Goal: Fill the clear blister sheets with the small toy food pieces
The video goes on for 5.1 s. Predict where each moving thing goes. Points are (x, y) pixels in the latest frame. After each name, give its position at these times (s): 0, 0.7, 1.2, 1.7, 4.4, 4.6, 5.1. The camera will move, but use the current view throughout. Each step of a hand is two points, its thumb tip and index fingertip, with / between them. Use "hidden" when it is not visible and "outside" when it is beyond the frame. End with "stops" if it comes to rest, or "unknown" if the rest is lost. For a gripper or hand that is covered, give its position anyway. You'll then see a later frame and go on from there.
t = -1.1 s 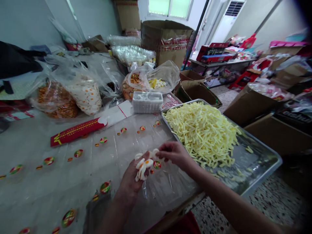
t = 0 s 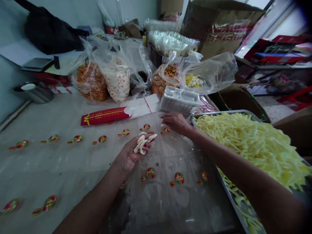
handful of toy fried eggs: (143, 142) (136, 143) (120, 137) (109, 142) hidden (46, 185) (3, 180)
toy fried egg: hidden (145, 135) (135, 121) hidden (139, 124) stops
left hand: (148, 137)/(152, 134) (142, 134)/(142, 134) (126, 129)/(127, 127) (115, 135)/(116, 133) unknown
right hand: (165, 121)/(163, 124) (145, 135)/(148, 134) (131, 121)/(134, 120) (141, 119)/(143, 118) (83, 163)/(88, 157) (47, 173)/(68, 163) (65, 136)/(69, 133)

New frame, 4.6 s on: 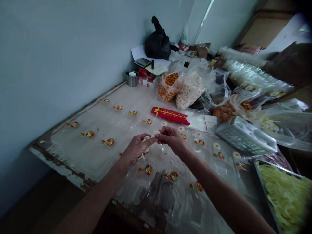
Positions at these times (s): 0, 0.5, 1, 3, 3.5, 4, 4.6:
handful of toy fried eggs: (147, 142) (127, 124) (129, 119) (98, 110) (85, 110) (68, 122) (39, 145)
left hand: (158, 138)/(156, 141) (135, 117)/(133, 119) (135, 112)/(135, 116) (106, 104)/(105, 105) (86, 104)/(92, 102) unknown
right hand: (157, 135)/(160, 135) (147, 114)/(151, 114) unknown

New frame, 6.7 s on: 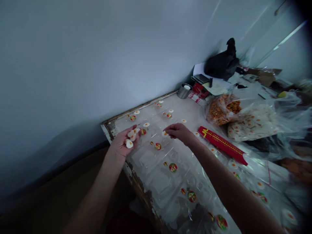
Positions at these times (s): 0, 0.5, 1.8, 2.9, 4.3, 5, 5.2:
handful of toy fried eggs: (131, 138) (130, 134) (106, 135) (157, 149) (206, 181) (213, 193) (220, 198)
toy fried egg: (166, 133) (161, 137) stops
left hand: (133, 129)/(134, 126) (133, 134)/(134, 132) (112, 134)/(110, 134) (163, 149)/(159, 149) (224, 194)/(211, 184) (229, 201)/(218, 184) (237, 207)/(225, 188)
right hand: (163, 131)/(163, 132) (161, 131)/(165, 133) (132, 144)/(130, 145) (179, 163)/(175, 162) (226, 191)/(219, 188) (224, 198)/(225, 199) (234, 206)/(230, 201)

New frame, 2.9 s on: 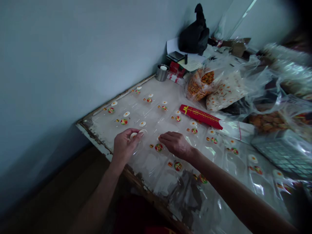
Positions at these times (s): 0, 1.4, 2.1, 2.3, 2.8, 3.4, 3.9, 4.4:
handful of toy fried eggs: (137, 134) (185, 151) (192, 159) (198, 161) (214, 174) (206, 167) (203, 166) (198, 167)
toy fried egg: hidden hidden hidden hidden (242, 186) (230, 179) stops
left hand: (142, 133)/(140, 134) (200, 157)/(190, 152) (205, 161)/(197, 150) (211, 163)/(203, 152) (222, 159)/(225, 161) (213, 159)/(214, 152) (206, 161)/(209, 156) (206, 166)/(206, 156)
right hand: (162, 142)/(159, 142) (201, 154)/(196, 153) (204, 160)/(205, 161) (210, 164)/(208, 162) (251, 195)/(243, 194) (219, 199)/(214, 196) (207, 197)/(201, 192) (214, 199)/(209, 198)

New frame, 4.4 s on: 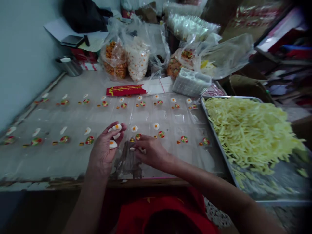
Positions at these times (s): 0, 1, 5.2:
handful of toy fried eggs: (115, 135) (171, 136) hidden
left hand: (122, 130)/(119, 123) (181, 137)/(175, 135) unknown
right hand: (140, 149)/(139, 150) (180, 136)/(177, 137) (204, 133)/(203, 136)

